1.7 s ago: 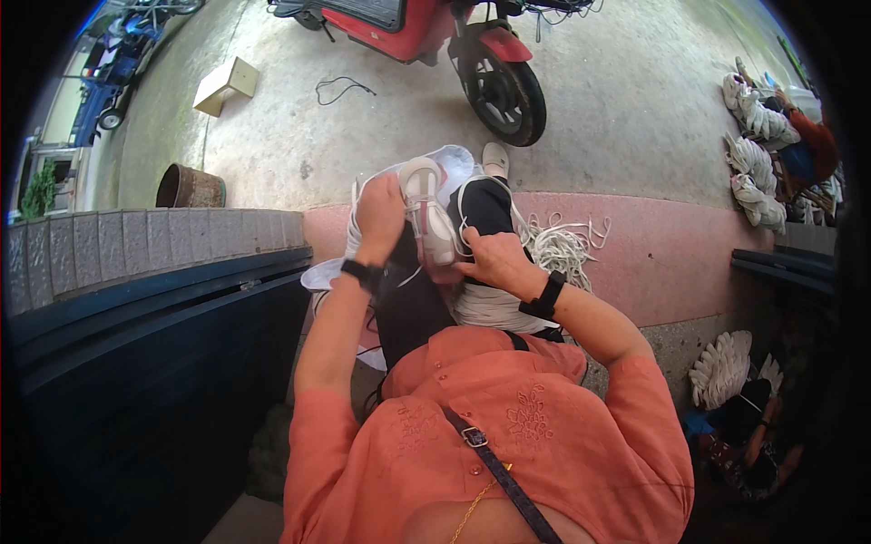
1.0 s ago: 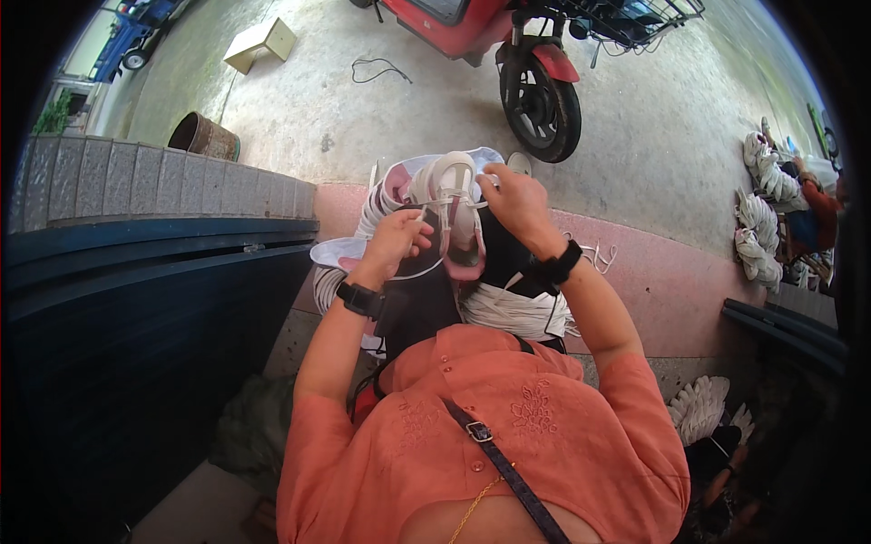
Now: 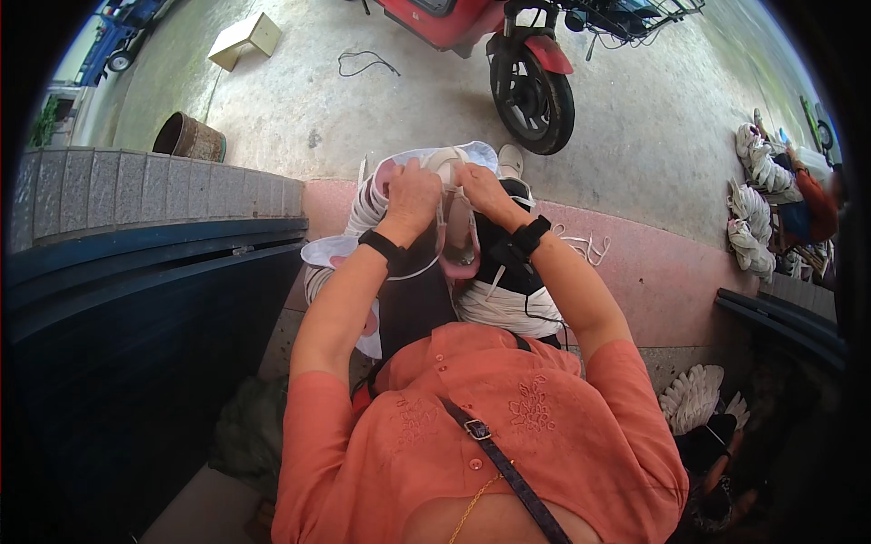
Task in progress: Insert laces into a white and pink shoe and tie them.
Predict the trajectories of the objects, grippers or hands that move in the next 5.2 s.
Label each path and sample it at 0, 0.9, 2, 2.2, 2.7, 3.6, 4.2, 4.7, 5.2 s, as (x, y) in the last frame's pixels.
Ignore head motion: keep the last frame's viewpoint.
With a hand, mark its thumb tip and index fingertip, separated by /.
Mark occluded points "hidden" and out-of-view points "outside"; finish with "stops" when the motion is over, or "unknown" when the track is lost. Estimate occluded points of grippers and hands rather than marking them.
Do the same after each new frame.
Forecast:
white and pink shoe: (456, 218) (457, 205) (455, 208) (451, 208) (453, 212) (468, 205) (462, 203) (467, 220) (459, 219)
white shoelace: (448, 194) (458, 200) (449, 203) (446, 201) (449, 207) (455, 207) (450, 212) (456, 208) (472, 209)
left hand: (433, 189)/(432, 189) (447, 213)/(439, 198) (435, 206)/(434, 201) (436, 208)/(438, 206) (434, 208)/(432, 197) (467, 227)/(465, 236) (460, 231)/(464, 237) (433, 208)/(433, 199) (438, 200)/(434, 196)
right hand: (457, 169)/(457, 183) (451, 216)/(446, 223) (455, 221)/(457, 221) (451, 219)/(454, 219) (458, 248)/(465, 248) (477, 206)/(465, 219) (460, 223)/(444, 203) (480, 223)/(465, 231) (516, 220)/(502, 228)

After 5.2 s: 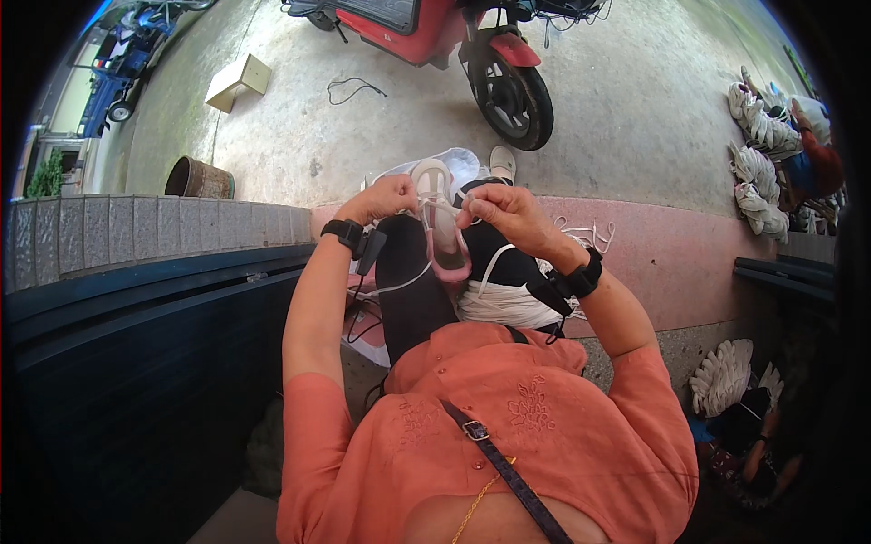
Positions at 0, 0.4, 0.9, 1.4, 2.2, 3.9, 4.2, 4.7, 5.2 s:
white and pink shoe: (440, 220) (439, 221) (440, 220) (446, 224) (434, 214) (459, 221) (442, 231) (442, 231) (446, 214)
white shoelace: (441, 207) (441, 208) (566, 172) (579, 186) (440, 212) hidden (754, 85) (432, 226) (436, 206)
left hand: (416, 206)/(413, 203) (417, 210)/(411, 210) (407, 185)/(408, 183) (442, 201)/(428, 201) (417, 201)/(406, 206) (456, 199)/(448, 177) (396, 177)/(403, 163) (251, 236)/(259, 236) (451, 221)/(457, 231)
right hand: (469, 206)/(460, 217) (470, 210)/(461, 221) (825, 160)/(820, 165) unknown

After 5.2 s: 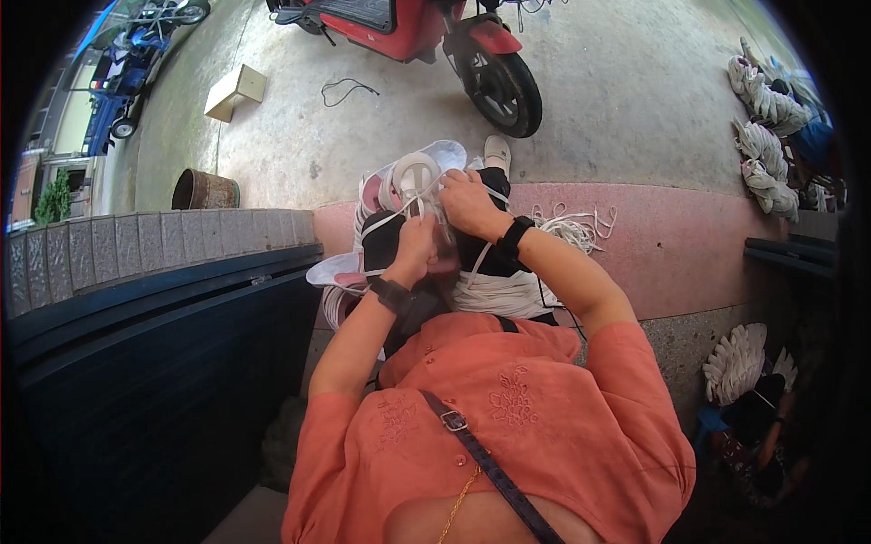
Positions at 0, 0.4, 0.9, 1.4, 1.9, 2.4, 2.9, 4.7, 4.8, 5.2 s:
white shoelace: (415, 201) (413, 203) (418, 202) (428, 199) (430, 195) (410, 230) (557, 217) (402, 206) stops
left hand: (430, 215)/(438, 224) (429, 217)/(438, 224) (413, 207)/(419, 211) (437, 206)/(441, 205) (447, 206)/(439, 209) (412, 251)/(406, 263) (429, 181)/(422, 184) (387, 209)/(386, 213) stops
right hand: (449, 206)/(448, 201) (440, 209)/(442, 200) (440, 217)/(447, 211) (448, 209)/(451, 205) (449, 209)/(447, 199) (438, 243)/(433, 236) (770, 241)/(769, 244) (413, 220)/(404, 218) stops

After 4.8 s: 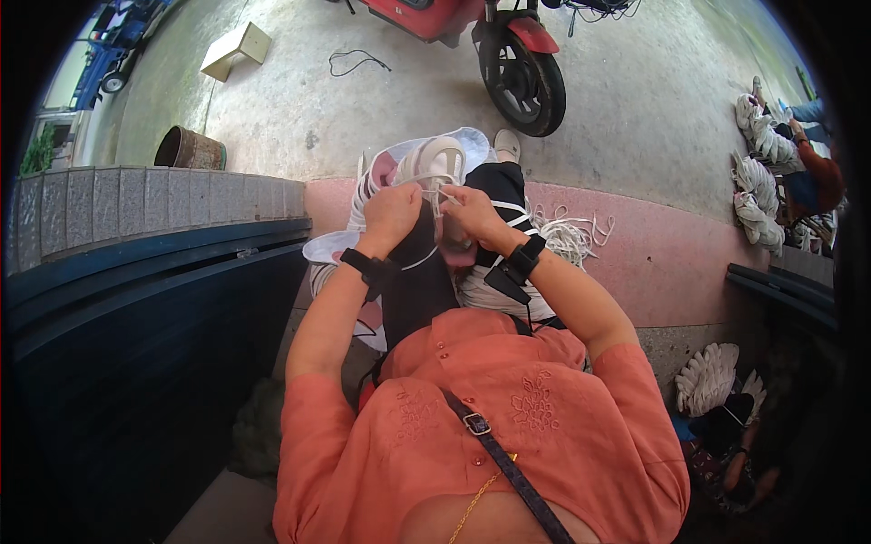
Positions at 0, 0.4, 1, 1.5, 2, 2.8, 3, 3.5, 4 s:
white and pink shoe: (446, 199) (447, 197) (450, 194) (457, 203) (464, 206) (464, 203) (474, 214) (503, 208) (503, 208)
white shoelace: (435, 190) (436, 191) (440, 191) (474, 216) (494, 225) (600, 222) (621, 213) (532, 205) (511, 208)
left hand: (417, 190)/(413, 197) (422, 190)/(415, 194) (439, 215)/(436, 187) (440, 180)/(446, 167) (450, 189)/(445, 187) (440, 190)/(436, 185) (493, 191)/(491, 177) (241, 140)/(250, 155) (157, 166)/(163, 172)
right hand: (446, 208)/(437, 204) (447, 208)/(436, 201) (449, 198)/(443, 192) (492, 249)/(501, 249) (524, 262)/(535, 269) unknown

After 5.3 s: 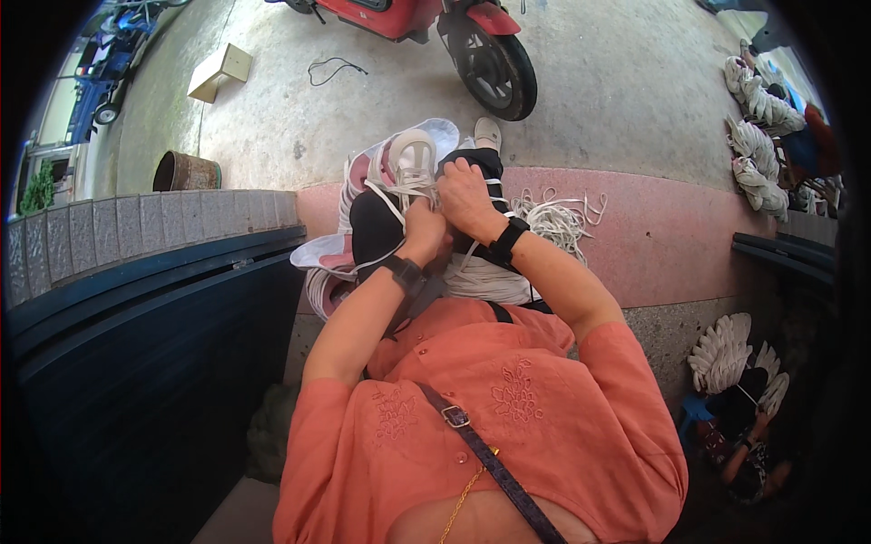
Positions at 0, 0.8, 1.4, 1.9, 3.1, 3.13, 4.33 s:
white shoelace: (412, 192) (388, 186) (383, 192) (537, 191) (414, 185) (412, 185) (401, 185)
left hand: (438, 206)/(442, 210) (246, 160)/(254, 157) (355, 177)/(357, 189) (412, 172)/(410, 183) (396, 187)/(403, 198) (393, 193)/(400, 203) (389, 188)/(385, 191)
right hand: (443, 199)/(446, 194) (438, 203)/(439, 192) (431, 217)/(423, 207) (819, 198)/(818, 210) (443, 208)/(451, 211) (436, 210)/(441, 213) (407, 208)/(413, 201)

